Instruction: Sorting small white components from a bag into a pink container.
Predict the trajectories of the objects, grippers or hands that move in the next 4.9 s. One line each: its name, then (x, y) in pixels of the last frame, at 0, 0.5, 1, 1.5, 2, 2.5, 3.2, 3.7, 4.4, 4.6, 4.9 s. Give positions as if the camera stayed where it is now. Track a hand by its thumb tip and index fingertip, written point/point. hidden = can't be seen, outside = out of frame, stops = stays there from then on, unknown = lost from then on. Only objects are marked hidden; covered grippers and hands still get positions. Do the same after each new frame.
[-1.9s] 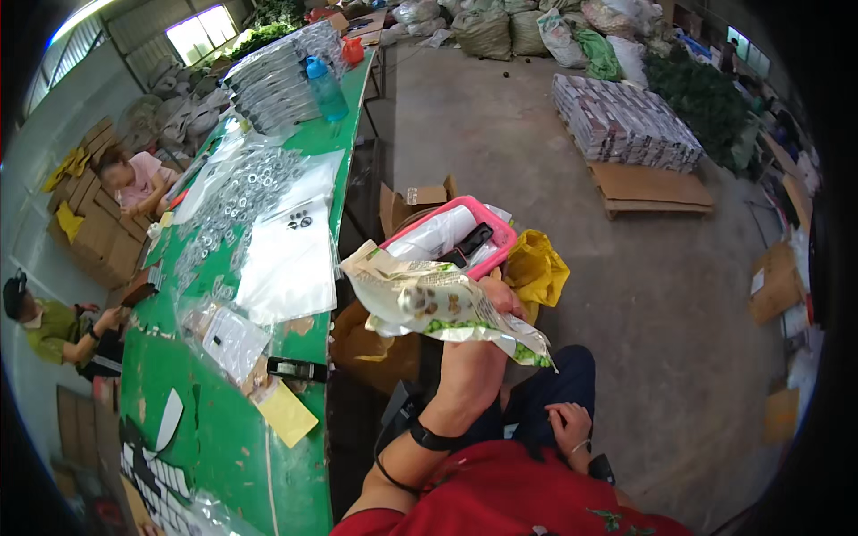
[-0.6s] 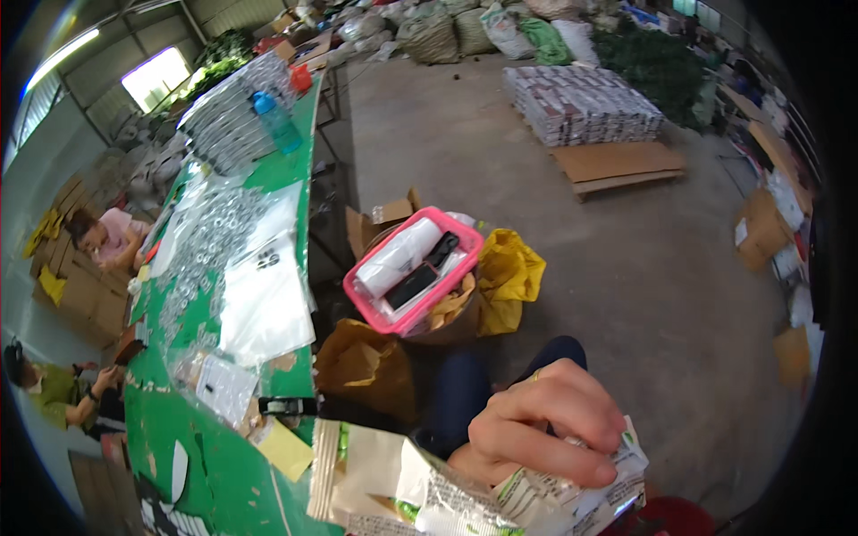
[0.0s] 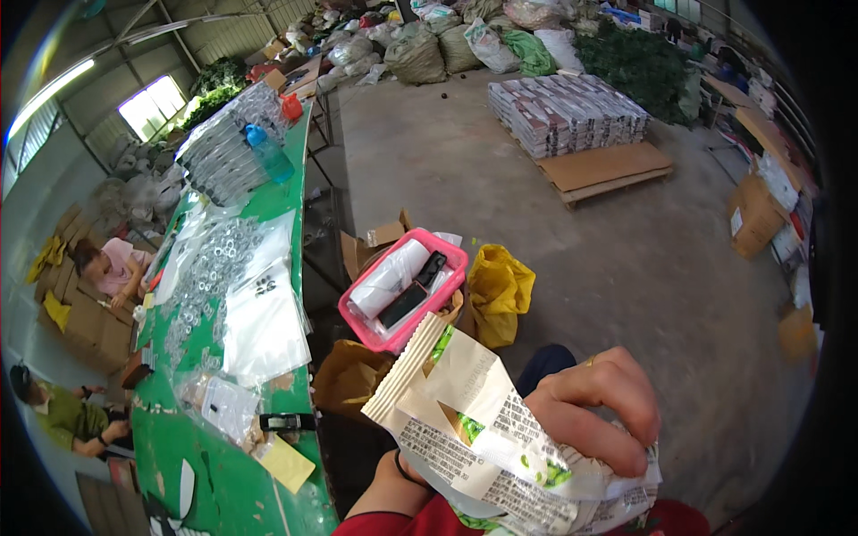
ice cream bar in a cream and green wrapper: (507, 453) (548, 338) (558, 332) (585, 359) (80, 240) (32, 269) (45, 204) (51, 187) (62, 187) (56, 191) (57, 199)
left hand: (616, 482)/(633, 468) (597, 366)/(596, 358) (589, 363)/(594, 348) (596, 394)/(606, 372) (108, 258)/(114, 229) (40, 262)/(40, 258) (60, 199)/(56, 196) (67, 180)/(65, 179) (80, 181)/(77, 180) (72, 183)/(69, 181) (72, 190)/(70, 189)
right hand: (645, 414)/(642, 426) (521, 420)/(519, 417) (523, 410)/(521, 408) (529, 412)/(528, 410) (538, 413)/(536, 413) stops

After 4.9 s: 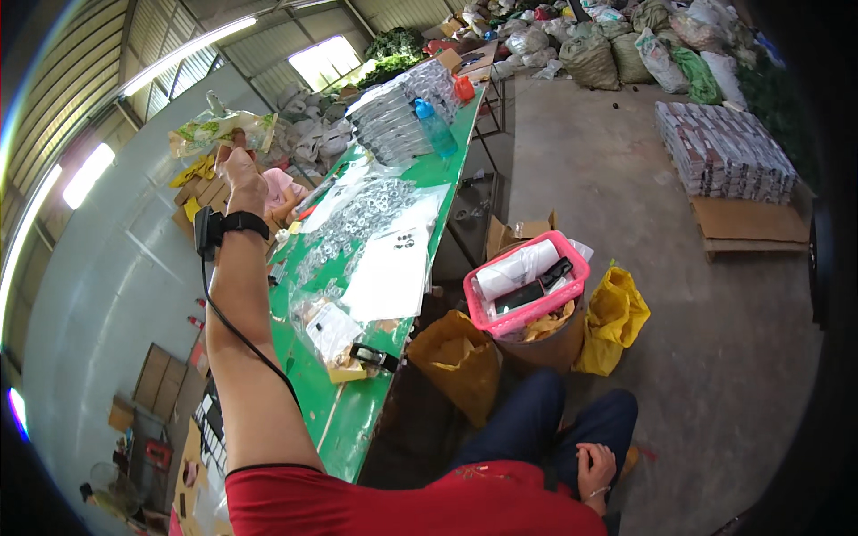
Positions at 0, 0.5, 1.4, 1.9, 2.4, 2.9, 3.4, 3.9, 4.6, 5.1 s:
ice cream bar in a cream and green wrapper: (224, 131) (317, 172) (352, 464) (365, 488) (399, 473) (371, 448) (403, 400) (404, 398) (413, 383) (407, 385)
left hand: (240, 127)/(237, 126) (338, 186)/(337, 173) (422, 412)/(433, 394) (439, 480)/(452, 479) (500, 447)/(514, 444) (431, 433)/(466, 384) (484, 374)/(467, 337) (486, 375)/(475, 335) (502, 369)/(486, 337) (483, 362)/(479, 335)

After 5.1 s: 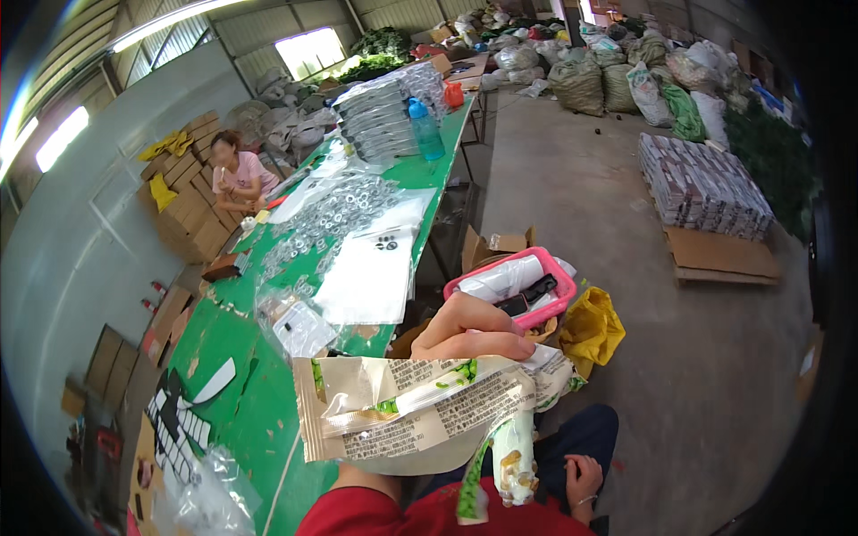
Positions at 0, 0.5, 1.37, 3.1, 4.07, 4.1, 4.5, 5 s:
ice cream bar in a cream and green wrapper: (445, 406) (427, 400) (501, 433) (635, 471) (665, 317) (653, 309) (611, 296) (617, 320)
left hand: (532, 378)/(529, 351) (524, 385)/(508, 347) (578, 405)/(582, 369) (692, 487)/(720, 461) (669, 352)/(674, 347) (657, 346)/(661, 342) (592, 296)/(601, 293) (569, 305)/(575, 307)
right hand: (570, 462)/(568, 461) (568, 461)/(566, 461) (566, 461)/(564, 460) (570, 459)/(569, 460) (540, 444)/(538, 440) (541, 442)/(539, 439) (549, 439)/(548, 436) (550, 442)/(550, 437)

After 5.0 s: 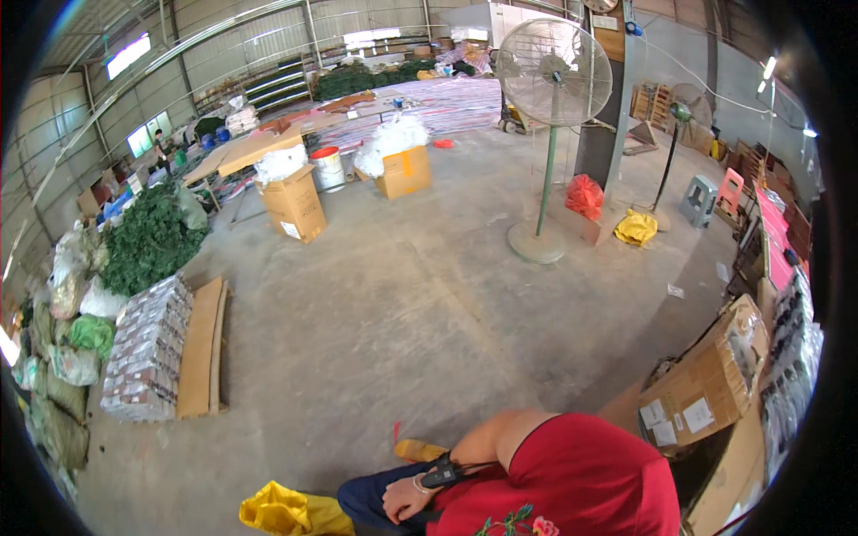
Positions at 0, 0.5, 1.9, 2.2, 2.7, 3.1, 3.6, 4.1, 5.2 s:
ice cream bar in a cream and green wrapper: (260, 519) (279, 509) (306, 466) (297, 500) (305, 531) (263, 525) (283, 532) (249, 509) (255, 512)
left hand: outside (270, 516)/(269, 512) (327, 461)/(318, 452) (317, 490)/(311, 485) (320, 523)/(315, 519) (281, 518)/(280, 514) (298, 524)/(298, 518) (273, 507)/(275, 500) (276, 512)/(279, 503)
right hand: (405, 521)/(401, 522) (403, 528)/(401, 528) (420, 514)/(420, 516) (411, 520)/(411, 521) (408, 512)/(408, 515) (405, 508)/(404, 510) (403, 503)/(402, 505) (406, 491)/(405, 494) (407, 489)/(406, 492)

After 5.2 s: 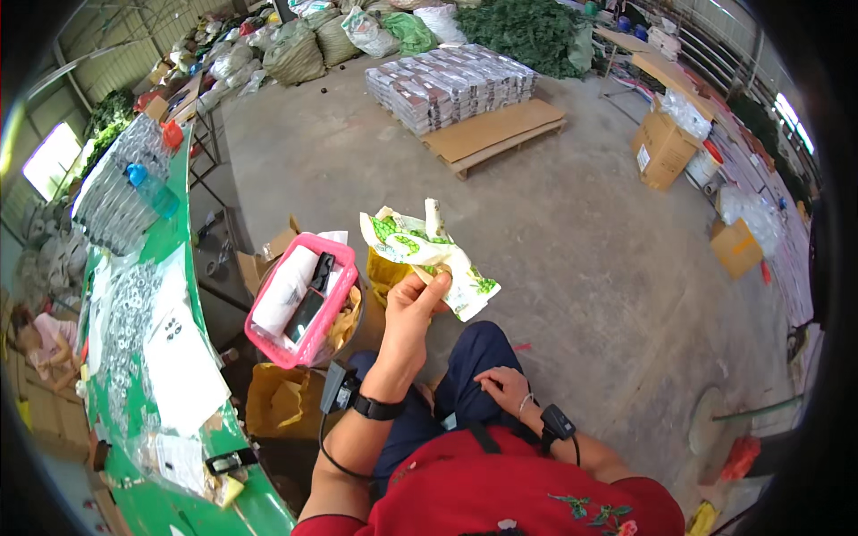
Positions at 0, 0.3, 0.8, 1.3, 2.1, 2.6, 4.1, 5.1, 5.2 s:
ice cream bar in a cream and green wrapper: (429, 255) (423, 264) (379, 342) (421, 467) (469, 458) (481, 418) (459, 437) (415, 346) (408, 332)
left hand: (443, 277)/(452, 275) (439, 287)/(444, 281) (431, 324)/(434, 313) (484, 416)/(493, 394) (566, 445)/(590, 424) (578, 396)/(595, 353) (536, 400)/(555, 364) (501, 338)/(502, 291) (487, 315)/(492, 282)

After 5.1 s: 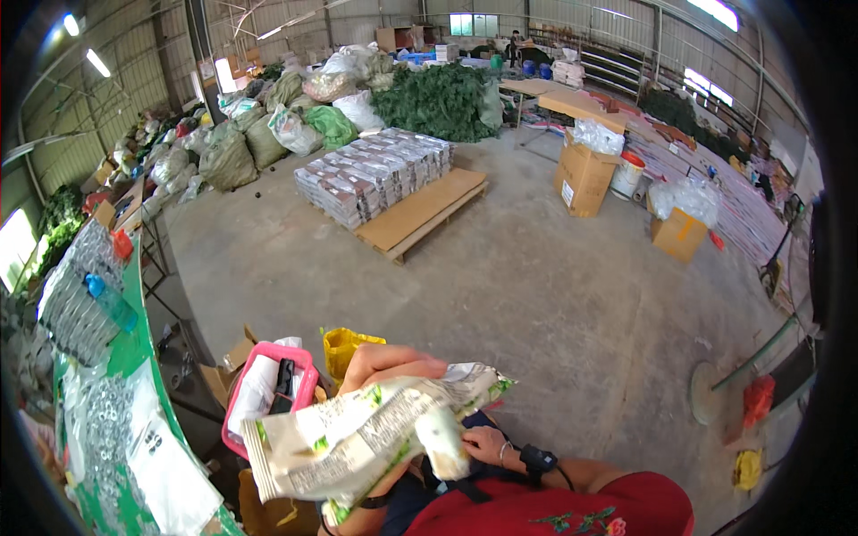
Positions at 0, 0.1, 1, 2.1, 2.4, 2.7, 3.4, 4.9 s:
ice cream bar in a cream and green wrapper: (375, 429) (367, 418) (338, 391) (278, 397) (271, 408) (275, 416) (281, 418) (304, 422)
left hand: (448, 406)/(438, 368) (431, 390)/(430, 361) (374, 391)/(371, 379) (307, 400)/(309, 388) (303, 411)/(304, 399) (304, 414)/(303, 403) (313, 415)/(312, 406) (331, 419)/(328, 408)
right hand: (459, 445)/(455, 443) (458, 447)/(453, 444) (460, 441)/(456, 442) (459, 475)/(424, 462) outside unknown

